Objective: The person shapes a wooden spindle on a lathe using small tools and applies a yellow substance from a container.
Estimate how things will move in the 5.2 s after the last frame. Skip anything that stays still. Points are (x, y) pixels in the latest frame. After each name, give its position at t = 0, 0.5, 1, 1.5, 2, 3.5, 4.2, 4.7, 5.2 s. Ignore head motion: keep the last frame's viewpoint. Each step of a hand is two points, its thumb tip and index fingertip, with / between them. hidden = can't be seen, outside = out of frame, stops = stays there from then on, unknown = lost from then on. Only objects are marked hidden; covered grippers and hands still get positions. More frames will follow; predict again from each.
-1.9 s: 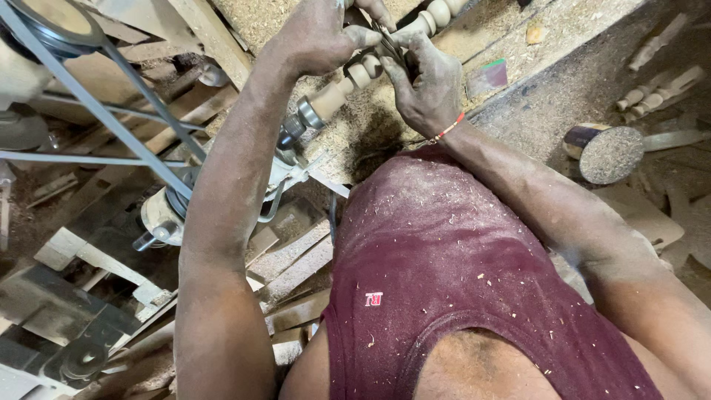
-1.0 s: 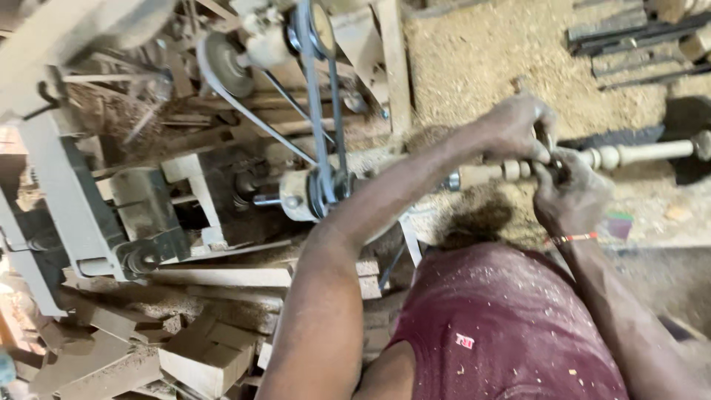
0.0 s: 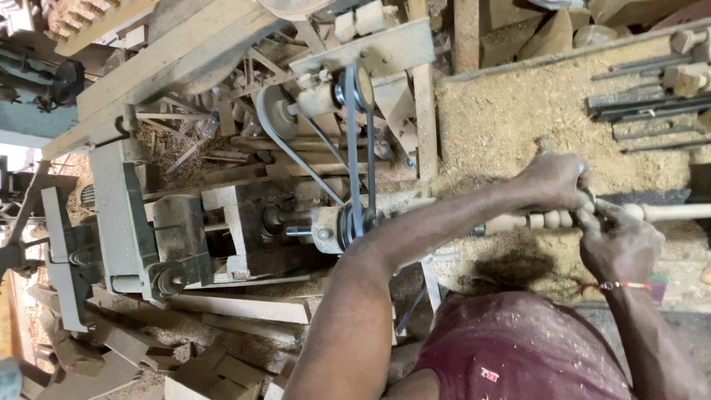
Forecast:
folded grey-green sandpaper: (588, 200) (607, 201) (581, 209) (578, 211) (571, 210) (574, 196) (575, 199) (575, 199) (581, 194)
left hand: (580, 200)/(580, 190) (597, 200)/(594, 191) (571, 201)/(574, 201) (571, 201)/(573, 200) (561, 200)/(566, 198) (575, 201)/(575, 185) (569, 201)/(575, 192) (563, 196)/(569, 192) (579, 200)/(573, 192)
right hand: (585, 214)/(600, 211) (609, 216)/(617, 210) (587, 227)/(588, 215) (581, 231)/(582, 206) (579, 230)/(581, 207) (571, 209)/(579, 212) (563, 207)/(578, 204) (568, 210)/(576, 201) (575, 203)/(579, 205)

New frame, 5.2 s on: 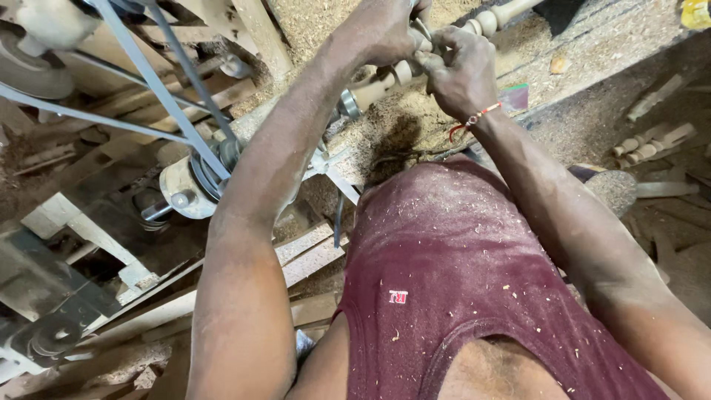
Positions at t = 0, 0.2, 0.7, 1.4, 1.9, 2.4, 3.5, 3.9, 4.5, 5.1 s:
folded grey-green sandpaper: (424, 37) (433, 39) (432, 60) (426, 57) (424, 58) (436, 63) (446, 63) (465, 61) (466, 60) (472, 60)
left hand: (425, 45)/(416, 38) (428, 39)/(426, 28) (429, 37)/(426, 33) (415, 40)/(406, 42) (417, 34)/(421, 35) (404, 52)/(438, 37) (439, 45)/(454, 35) (431, 50)/(455, 29) (445, 54)/(451, 46) (461, 57)/(474, 38)
right hand: (422, 49)/(428, 50) (439, 52)/(436, 58) (425, 96)/(450, 52) (443, 61)/(434, 76) (439, 66)/(428, 67) (451, 72)/(442, 68) (468, 74)/(453, 72) (495, 54)/(497, 43) (471, 73)/(485, 53) (454, 66)/(475, 46)

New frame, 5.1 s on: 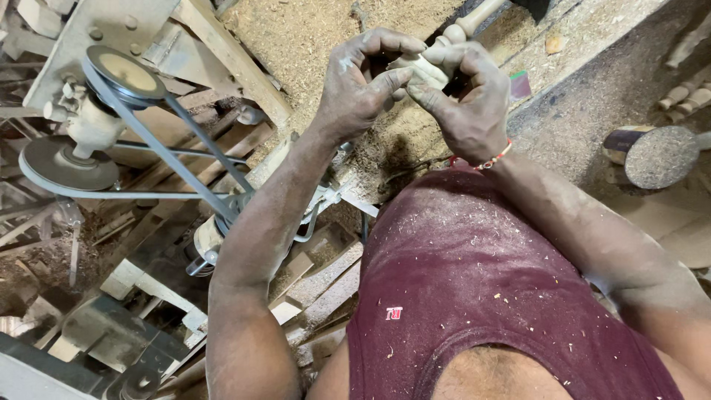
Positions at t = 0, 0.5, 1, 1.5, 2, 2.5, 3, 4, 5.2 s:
folded grey-green sandpaper: (423, 71) (414, 70) (409, 69) (422, 60) (396, 74) (394, 80) (393, 83) (389, 82) (483, 111)
left hand: (410, 72)/(417, 51) (399, 63)/(404, 37) (393, 50)/(399, 41) (394, 49)/(389, 44) (393, 74)/(389, 70) (381, 79)/(381, 76) (377, 77)/(378, 79) (368, 79)/(374, 81) (347, 86)/(354, 73)
right hand: (407, 81)/(423, 56) (422, 76)/(414, 77) (418, 70)/(420, 39) (418, 67)/(423, 63) (399, 89)/(402, 78) (401, 100)/(391, 70) (408, 101)/(393, 71) (405, 95)/(394, 69) (495, 118)/(498, 113)

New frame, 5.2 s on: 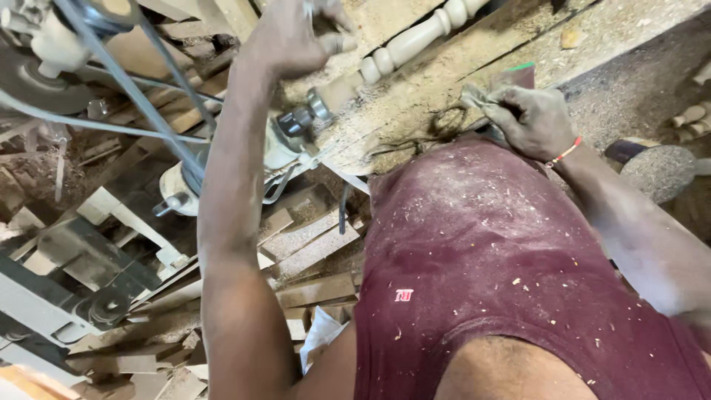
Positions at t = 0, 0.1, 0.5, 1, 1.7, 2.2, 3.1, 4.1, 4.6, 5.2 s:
folded grey-green sandpaper: (478, 98) (490, 99) (504, 88) (516, 68) (516, 68) hidden hidden hidden hidden hidden
small yellow lump of polish: (570, 38) (570, 38) (570, 38) (570, 38) (559, 63) (485, 62) (458, 62) (449, 55) (441, 51) (441, 51)
left hand: (338, 44)/(348, 31) (337, 64)/(347, 47) (358, 107)/(349, 70) (375, 112)/(352, 75) (418, 127)/(409, 101) (466, 84)/(466, 62) (450, 69)/(447, 51) (441, 66)/(436, 44) (434, 66)/(430, 51) (432, 65)/(430, 54)
right hand: (488, 107)/(491, 102) (497, 109)/(508, 101) (518, 99)/(525, 82) (569, 53)/(588, 51) (554, 69)/(563, 71) (478, 74)/(483, 48) (469, 68)/(460, 40) (460, 58)/(446, 43) (446, 55)/(438, 42) (445, 58)/(440, 43)

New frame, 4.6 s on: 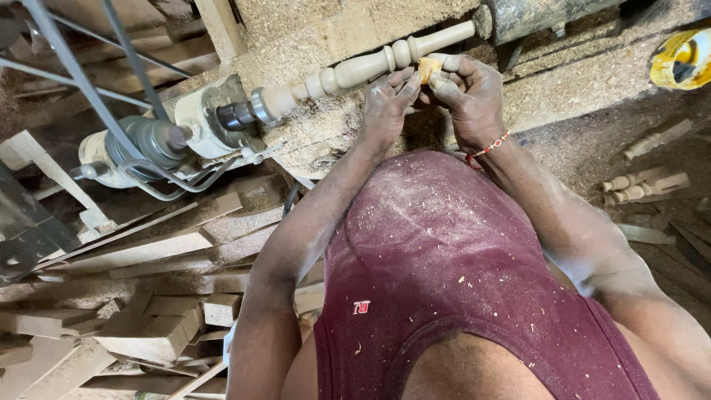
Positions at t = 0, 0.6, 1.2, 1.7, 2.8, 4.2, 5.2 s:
small yellow lump of polish: (429, 70) (429, 71) (444, 66) (466, 63) (412, 77) (416, 79) (408, 80)
left hand: (421, 83)/(419, 69) (419, 82)/(418, 72) (427, 79)/(434, 82) (445, 74)/(449, 75) (399, 85)/(394, 74) (402, 84)/(401, 77) (396, 90)/(401, 79)
right hand: (433, 74)/(428, 61) (432, 77)/(430, 63) (448, 71)/(446, 61) (466, 75)/(475, 66) (411, 89)/(417, 72) (415, 86)/(420, 72) (404, 90)/(410, 78)

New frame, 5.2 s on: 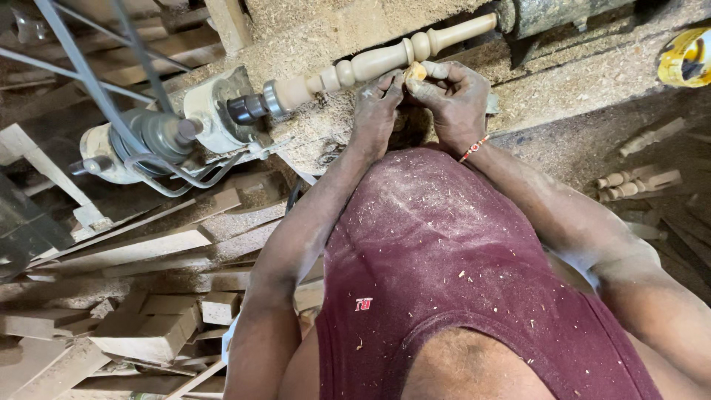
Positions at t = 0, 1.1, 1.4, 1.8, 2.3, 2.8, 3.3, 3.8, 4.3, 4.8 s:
small yellow lump of polish: (416, 73) (417, 68) (423, 65) (422, 66) (416, 74) (416, 92) (408, 80) (407, 83) (404, 88) (401, 90)
left hand: (403, 83)/(407, 72) (410, 83)/(420, 65) (413, 78)/(421, 67) (410, 79)/(418, 67) (405, 89)/(416, 79) (410, 105)/(419, 93) (400, 91)/(404, 78) (398, 96)/(397, 81) (397, 100)/(400, 82) (394, 100)/(390, 82)
right hand: (412, 83)/(419, 71) (410, 76)/(423, 65) (422, 71)/(427, 62) (421, 72)/(426, 63) (416, 81)/(421, 72) (416, 97)/(419, 86) (408, 79)/(412, 76) (406, 87)/(408, 80) (403, 89)/(405, 84) (400, 91)/(402, 85)

